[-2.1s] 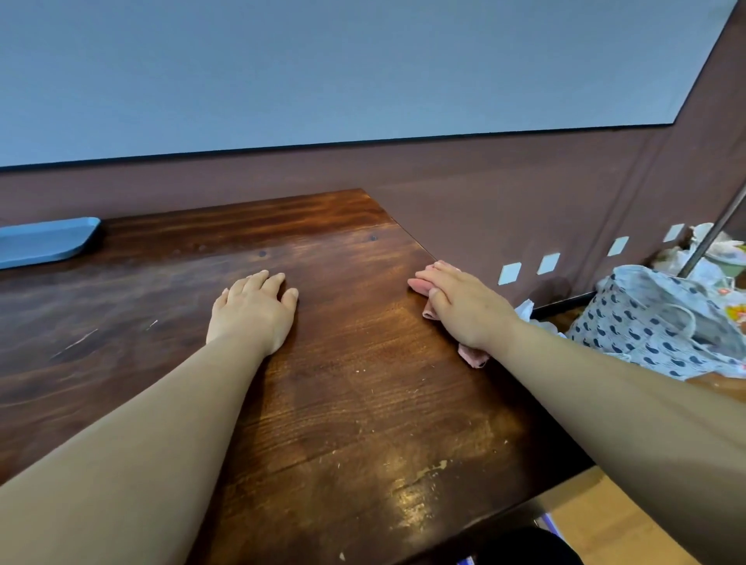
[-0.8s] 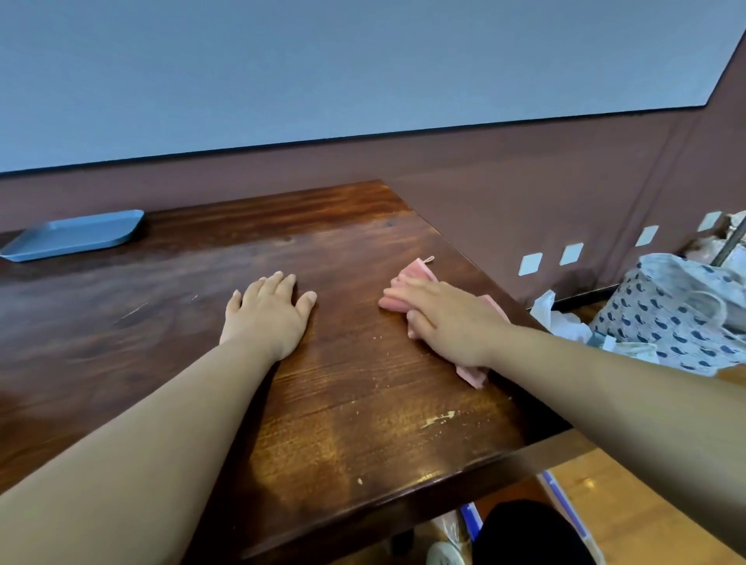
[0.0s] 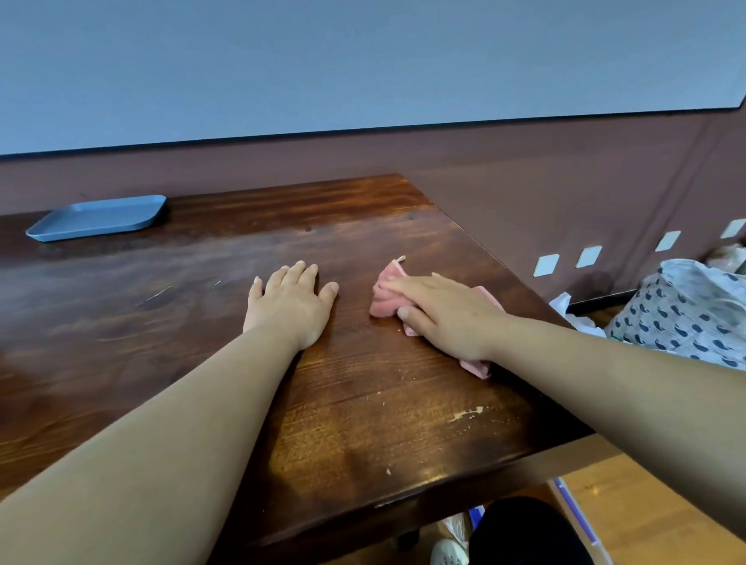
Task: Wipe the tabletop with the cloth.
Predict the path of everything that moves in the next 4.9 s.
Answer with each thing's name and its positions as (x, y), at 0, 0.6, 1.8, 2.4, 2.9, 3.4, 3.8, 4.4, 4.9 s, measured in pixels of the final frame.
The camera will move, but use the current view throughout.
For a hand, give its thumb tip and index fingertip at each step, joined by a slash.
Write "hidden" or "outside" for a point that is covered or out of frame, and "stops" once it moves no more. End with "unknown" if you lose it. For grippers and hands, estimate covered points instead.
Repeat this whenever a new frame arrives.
pink cloth: (422, 312) (403, 303) (375, 334) (344, 360) (313, 328) (303, 304) (280, 298) (248, 298) (243, 288)
left hand: (332, 281)/(312, 261) (331, 279)/(313, 260) (346, 327)/(372, 310) (332, 368)/(336, 341) (291, 330)/(308, 297) (290, 303)/(299, 276) (266, 295)/(271, 271) (221, 298)/(231, 274) (226, 291)/(230, 271)
right hand: (401, 301)/(380, 290) (380, 299)/(355, 286) (397, 325)/(371, 309) (363, 347)/(330, 334) (333, 331)/(311, 301) (313, 313)/(300, 281) (287, 304)/(274, 275) (265, 298)/(248, 276) (262, 287)/(245, 274)

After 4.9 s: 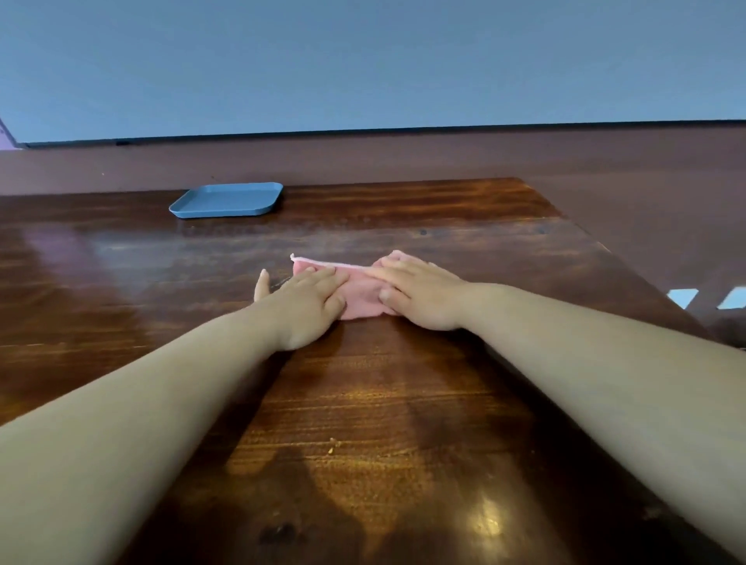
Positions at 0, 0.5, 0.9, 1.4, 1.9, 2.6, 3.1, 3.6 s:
pink cloth: (359, 290) (398, 302) (453, 343) (523, 392) (597, 446) (625, 370) (641, 385) (704, 430)
left hand: (344, 291)/(346, 269) (392, 306)/(392, 276) (446, 343)/(442, 300) (507, 391)/(536, 342) (583, 449)/(597, 391) (605, 359)/(601, 330) (596, 380)/(596, 360) (675, 409)/(706, 366)
right hand: (380, 292)/(361, 275) (416, 312)/(398, 280) (477, 349)/(441, 311) (548, 410)/(501, 366) (635, 467)/(581, 399) (664, 386)/(615, 342) (700, 412)/(641, 370) outside/(694, 393)

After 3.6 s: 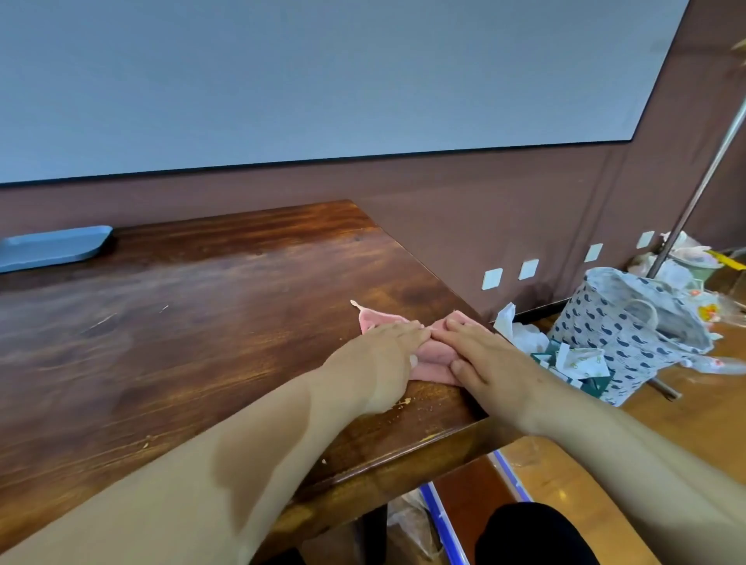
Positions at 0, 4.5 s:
pink cloth: (428, 350) (593, 374)
left hand: (408, 341)/(427, 309) (485, 314)/(492, 285)
right hand: (449, 354)/(421, 328) (602, 356)/(610, 344)

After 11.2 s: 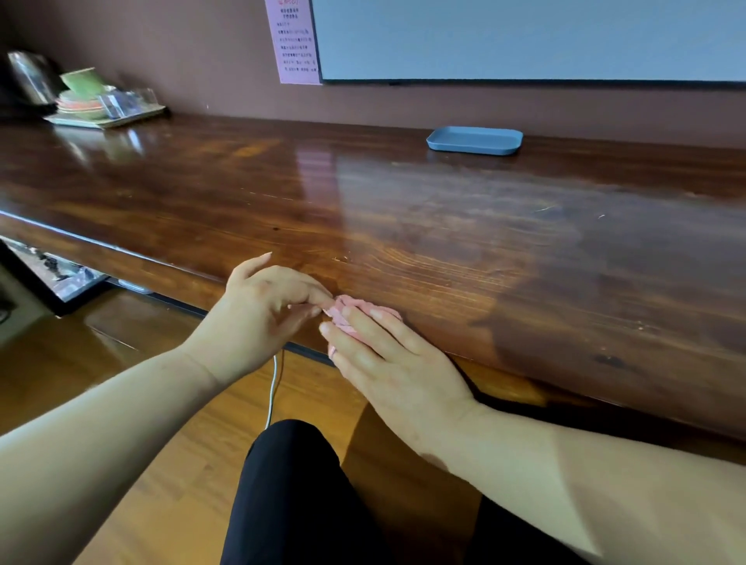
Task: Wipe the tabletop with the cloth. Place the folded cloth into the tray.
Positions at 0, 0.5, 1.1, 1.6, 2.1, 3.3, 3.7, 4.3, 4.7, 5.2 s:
pink cloth: hidden (372, 329) (563, 362) (731, 273) outside (693, 254) (637, 250) (647, 241) (691, 175) (677, 103)
left hand: (313, 308)/(318, 297) (337, 312)/(356, 312) (512, 327)/(518, 313) (601, 205)/(614, 204) outside (616, 193)/(584, 218) (576, 180)/(558, 198) (596, 190)/(575, 192) (728, 80)/(724, 88) (700, 26)/outside

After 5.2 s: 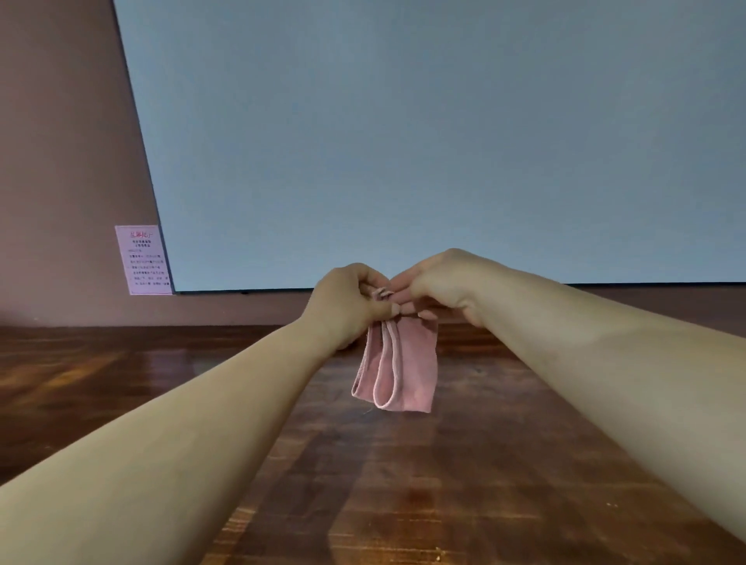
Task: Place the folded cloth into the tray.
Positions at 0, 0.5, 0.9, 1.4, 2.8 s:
pink cloth: (399, 361) (345, 324) (331, 289) (312, 314) (513, 320)
blue rectangular tray: (317, 336) (317, 336) (317, 336) (317, 336) (519, 329)
left hand: (396, 313)/(387, 290) (332, 278)/(337, 265) (314, 264)/(319, 256) (298, 282)/(310, 278) (507, 352)/(500, 332)
right hand: (402, 304)/(386, 295) (350, 305)/(363, 294) (338, 277)/(344, 272) (340, 312)/(343, 319) (531, 340)/(541, 339)

